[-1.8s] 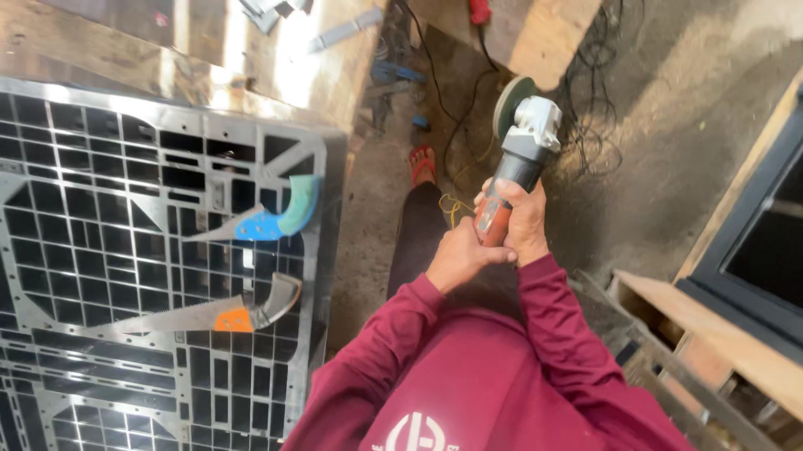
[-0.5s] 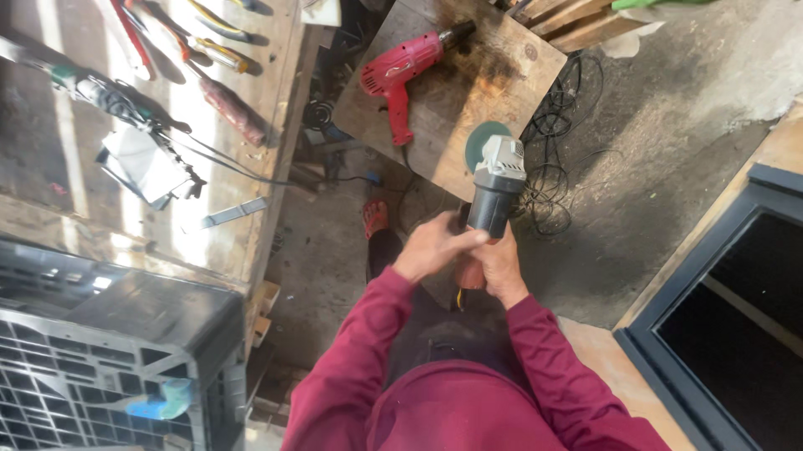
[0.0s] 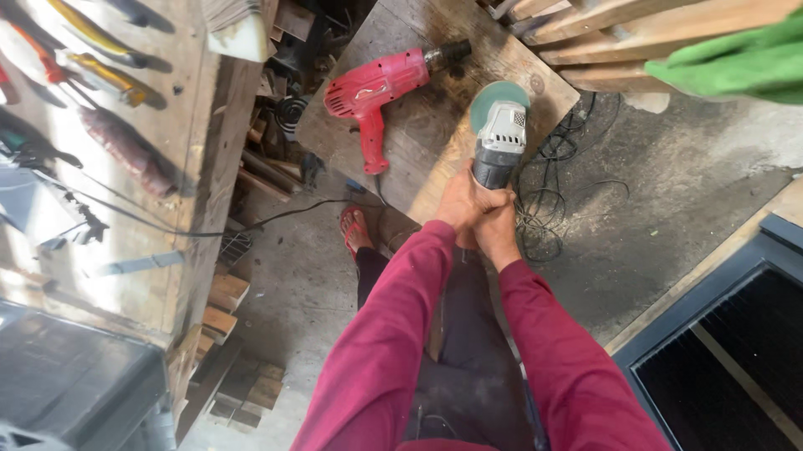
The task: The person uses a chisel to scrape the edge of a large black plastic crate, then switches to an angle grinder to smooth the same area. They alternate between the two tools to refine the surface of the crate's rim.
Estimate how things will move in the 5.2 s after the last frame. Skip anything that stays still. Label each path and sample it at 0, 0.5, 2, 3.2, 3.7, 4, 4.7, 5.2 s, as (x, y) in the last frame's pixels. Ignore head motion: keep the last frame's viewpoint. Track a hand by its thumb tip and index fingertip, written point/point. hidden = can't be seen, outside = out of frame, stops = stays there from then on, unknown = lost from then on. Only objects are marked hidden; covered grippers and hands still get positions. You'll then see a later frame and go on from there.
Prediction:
orange and grey angle grinder: (494, 160) (507, 126) (406, 146) stops
chisel-like soldering iron with green and black handle: hidden hidden hidden hidden (180, 367) (164, 423) (149, 447) outside
hand saw with blue and teal handle: (154, 423) (154, 423) (154, 423) (154, 423) (154, 423) (154, 423) (138, 443) outside
hand saw with orange and grey handle: outside outside outside outside outside (152, 370) (151, 417) (162, 434)
left hand: (510, 194)/(481, 164) (518, 166)/(488, 130) (275, 255)/(275, 229) (87, 217)/(72, 215) (150, 423)/(146, 420) (71, 444)/(91, 432) outside outside
right hand: (465, 197)/(481, 181) (475, 168)/(487, 154) (277, 195)/(279, 171) outside (226, 403)/(204, 388) outside/(183, 439) outside outside

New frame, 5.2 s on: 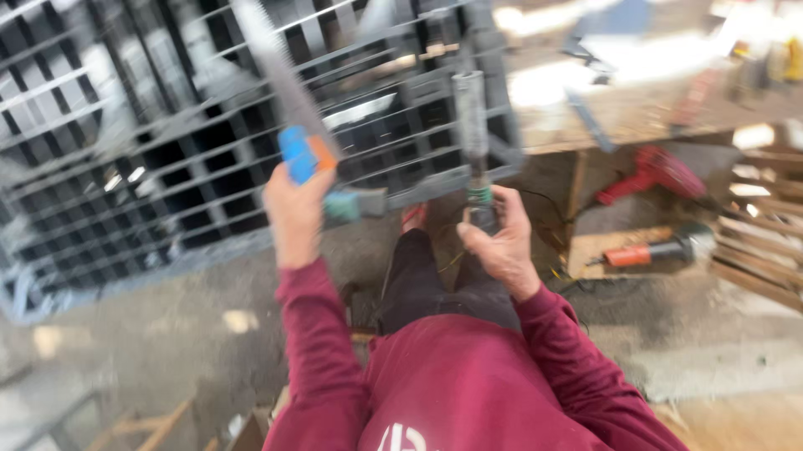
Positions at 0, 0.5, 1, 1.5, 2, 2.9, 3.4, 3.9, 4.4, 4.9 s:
chisel-like soldering iron with green and black handle: (477, 169) (700, 140) (660, 129) (572, 185) (397, 252) (282, 257) (265, 228) (250, 216) (247, 209) (243, 214)
hand saw with blue and teal handle: (297, 154) (599, 102) (622, 82) hidden hidden hidden hidden hidden hidden hidden
hand saw with orange and grey handle: (314, 140) (623, 86) (637, 59) hidden hidden hidden hidden hidden hidden hidden
left hand: (328, 171)/(316, 164) (604, 129)/(594, 110) (605, 97)/(582, 78) (555, 228)/(567, 218) (403, 284)/(411, 274) (245, 263)/(250, 255) (178, 192)/(169, 182) (204, 162)/(203, 146) (217, 155)/(217, 150) (196, 151)/(191, 136)
right hand: (462, 227)/(480, 195) (642, 189)/(679, 165) (627, 193)/(656, 162) (563, 245)/(579, 208) (413, 300)/(412, 270) (302, 294)/(304, 264) (268, 266)/(279, 242) (247, 248)/(259, 225) (240, 244)/(258, 224) (236, 247)/(254, 226)

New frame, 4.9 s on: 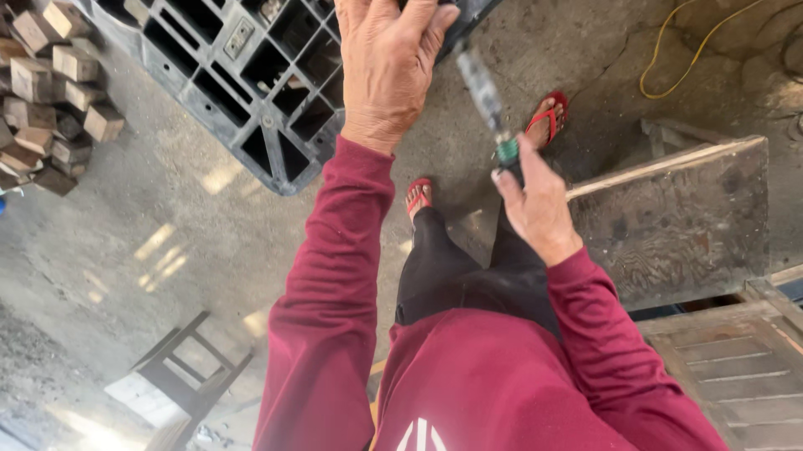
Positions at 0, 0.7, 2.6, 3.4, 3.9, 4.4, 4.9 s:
chisel-like soldering iron with green and black handle: (494, 120) (493, 115) (512, 132) (513, 113) (494, 120) (513, 112) (492, 134)
left hand: (448, 11)/outside (383, 108)/(378, 105) unknown
right hand: (498, 174)/(517, 134) (504, 163)/(523, 119) (522, 172)/(544, 128) (513, 174)/(533, 132) (504, 174)/(522, 129) (512, 170)/(525, 134) (530, 162)/(484, 163)

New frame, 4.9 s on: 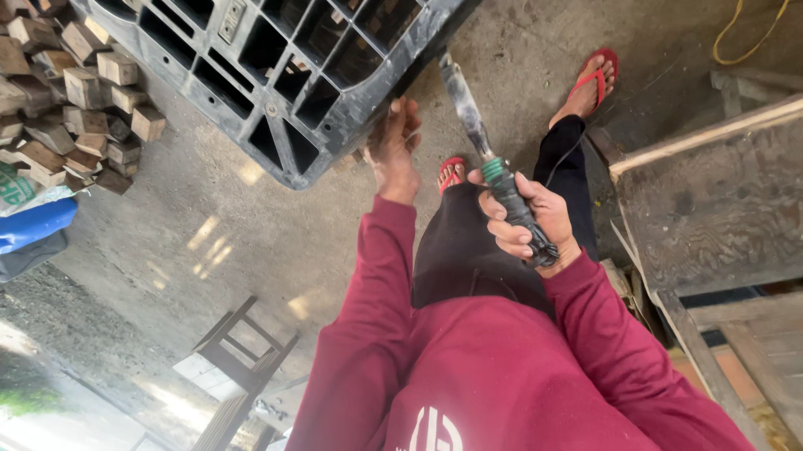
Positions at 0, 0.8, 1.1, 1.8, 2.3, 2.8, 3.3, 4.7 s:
chisel-like soldering iron with green and black handle: (482, 145) (497, 127) (501, 129) (483, 146) (474, 148) (483, 141) (528, 80) (493, 72)
left hand: (397, 104)/(403, 105) (418, 127)/(411, 111) (408, 127)/(398, 113) (411, 86)/(399, 72) (413, 89)/(400, 75) (409, 85)/(397, 69) (397, 74)/(382, 60) (375, 36)/(365, 12)
right hand: (523, 171)/(476, 176) (535, 158)/(482, 164) (542, 161)/(487, 163) (522, 179)/(475, 177) (485, 204)/(496, 158) (502, 193)/(518, 143) (540, 153)/(561, 100) (535, 119)/(480, 118)

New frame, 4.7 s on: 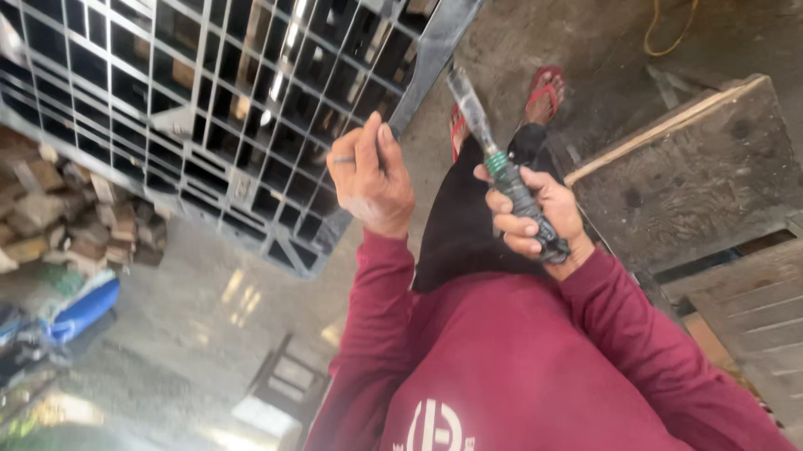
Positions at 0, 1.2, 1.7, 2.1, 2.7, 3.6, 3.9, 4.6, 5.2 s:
chisel-like soldering iron with green and black handle: (486, 139) (492, 142) (495, 141) (502, 123) (506, 125) (504, 135) (503, 123) (494, 138) (499, 136)
left hand: (387, 133)/(379, 119) (414, 114)/(415, 90) (414, 114)/(414, 90) (414, 113)/(415, 89) (413, 114)/(416, 89) (413, 109)/(415, 84) (414, 111)/(415, 85) (517, 171)/(522, 165) (516, 169)/(521, 160)
right hand: (526, 174)/(479, 176) (497, 195)/(512, 155) (507, 192)/(521, 148) (515, 181)/(530, 135) (523, 177)/(534, 129) (516, 184)/(529, 136) (514, 175)/(530, 125) (513, 183)/(523, 144) (516, 184)/(527, 142)

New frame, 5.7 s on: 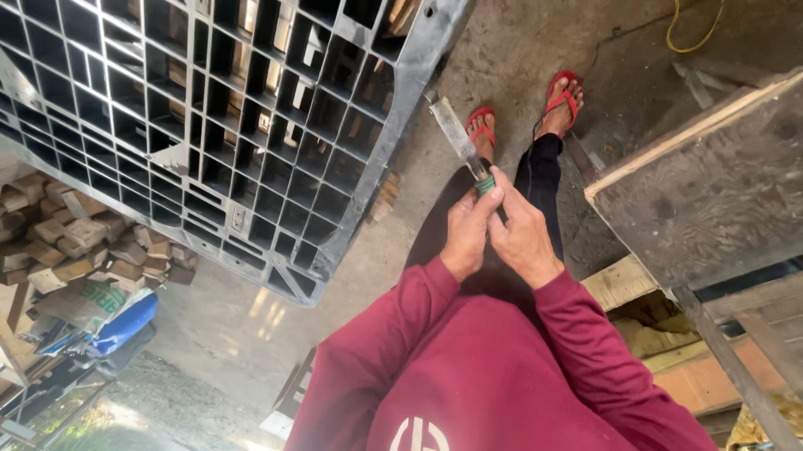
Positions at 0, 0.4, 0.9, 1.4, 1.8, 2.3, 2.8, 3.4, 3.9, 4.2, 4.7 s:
chisel-like soldering iron with green and black handle: (472, 160) (458, 145) (432, 145) (436, 130) (434, 134) (432, 127) (427, 129) (431, 130) (415, 148) (429, 138) (419, 145)
left hand: (494, 183)/(499, 171) (488, 179)/(500, 167) (469, 164)/(478, 159) (473, 150)/(480, 138) (472, 145)/(478, 132) (469, 146)/(474, 134) (457, 153)/(466, 139) (457, 157)/(466, 145) (450, 169)/(460, 159) (456, 161)/(467, 143) (450, 162)/(462, 150)
right hand: (489, 198)/(494, 158) (484, 193)/(485, 152) (461, 183)/(452, 144) (461, 168)/(449, 130) (462, 164)/(447, 129) (460, 166)/(451, 127) (450, 174)/(444, 135) (455, 177)/(446, 139) (447, 190)/(435, 154) (455, 180)/(443, 145) (448, 183)/(436, 148)

